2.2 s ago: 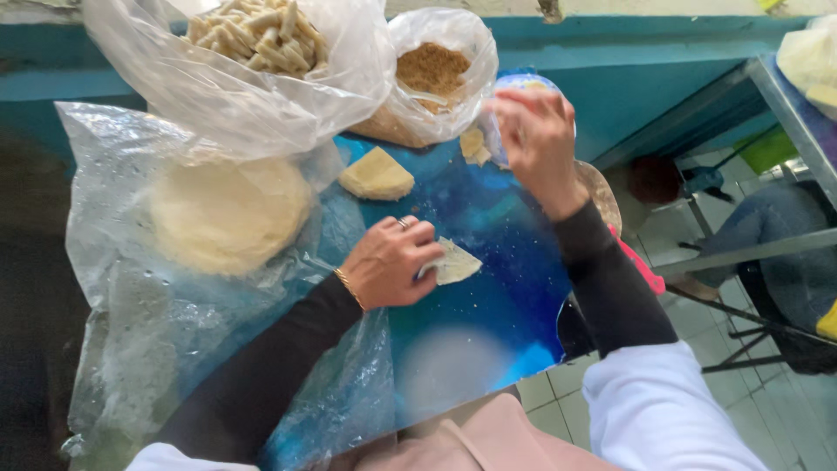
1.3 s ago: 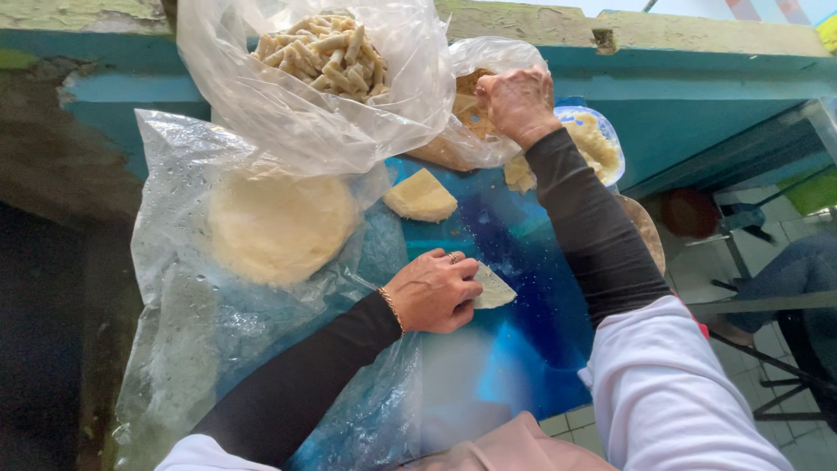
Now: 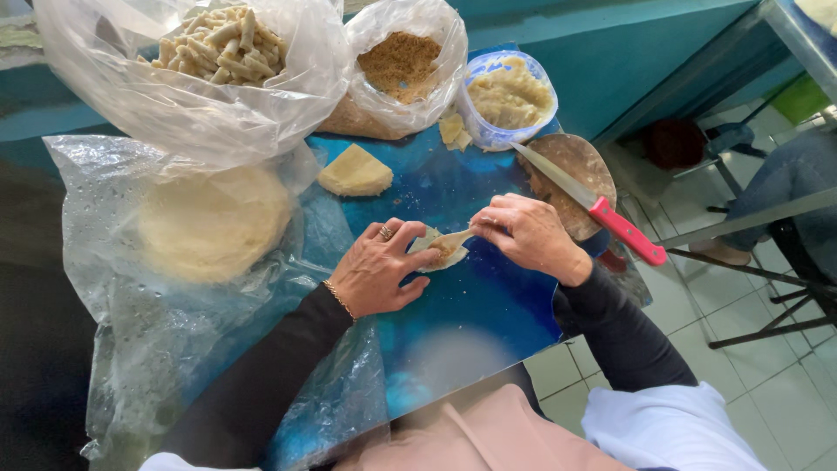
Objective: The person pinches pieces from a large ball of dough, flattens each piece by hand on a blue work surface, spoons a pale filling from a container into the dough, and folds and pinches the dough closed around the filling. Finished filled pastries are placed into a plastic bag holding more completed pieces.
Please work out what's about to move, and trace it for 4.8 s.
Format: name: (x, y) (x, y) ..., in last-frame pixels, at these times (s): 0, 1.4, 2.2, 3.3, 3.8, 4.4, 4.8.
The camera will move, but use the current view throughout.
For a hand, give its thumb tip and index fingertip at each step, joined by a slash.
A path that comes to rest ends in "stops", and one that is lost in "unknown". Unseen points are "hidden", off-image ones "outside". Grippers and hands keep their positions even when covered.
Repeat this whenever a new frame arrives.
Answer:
thin triangular dough wrapper: (441, 251) (443, 250) (441, 252) (435, 243) (436, 242) (439, 238) (437, 234)
small white plastic spoon: (454, 239) (418, 82) (404, 89) stops
left hand: (422, 284)/(438, 256) (413, 257)/(402, 248) (424, 263)/(416, 260) (430, 248)/(421, 240) (429, 248)/(425, 249) (431, 245)/(429, 244) (430, 246)/(427, 239)
right hand: (476, 231)/(477, 226) (436, 95)/(418, 72) (458, 263)/(465, 247) (445, 264)/(445, 251) (444, 244)/(446, 241) (441, 245)/(448, 234) (448, 242)/(442, 232)

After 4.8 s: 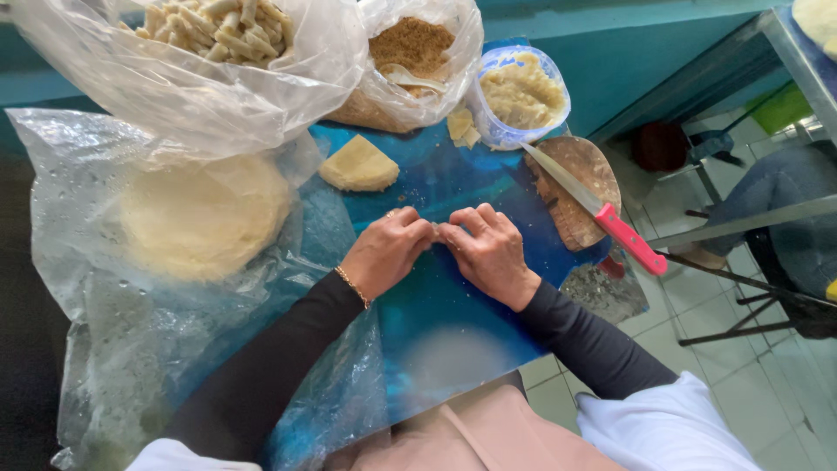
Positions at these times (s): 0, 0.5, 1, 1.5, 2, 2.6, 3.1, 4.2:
thin triangular dough wrapper: (435, 230) (435, 201) hidden hidden hidden hidden hidden hidden
thin triangular dough wrapper: hidden hidden hidden (361, 152) (404, 122) (446, 258) (447, 259) (445, 248)
left hand: (427, 242)/(424, 235) (413, 203)/(418, 194) (432, 223)/(430, 221) (432, 233)/(424, 226) (381, 193)/(376, 173) (430, 267)/(427, 259) (431, 271)/(427, 260) (445, 296)/(446, 281)
right hand: (446, 239)/(441, 229) (440, 206)/(439, 194) (368, 46)/(379, 34) (383, 165)/(381, 160) (420, 115)/(414, 112) (474, 248)/(465, 231) (527, 148)/(532, 129) (531, 149)/(539, 125)

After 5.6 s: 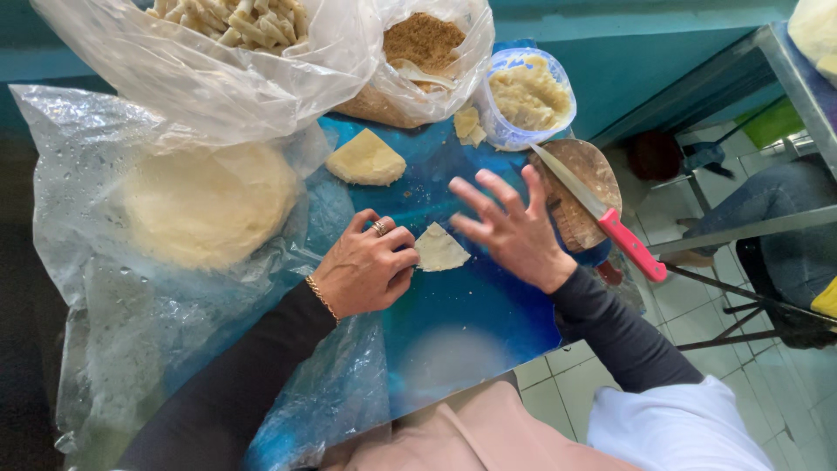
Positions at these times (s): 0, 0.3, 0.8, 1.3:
right hand: (481, 221)/(448, 215) (474, 236)/(440, 238) (481, 213)/(458, 214) (464, 240)/(449, 243)

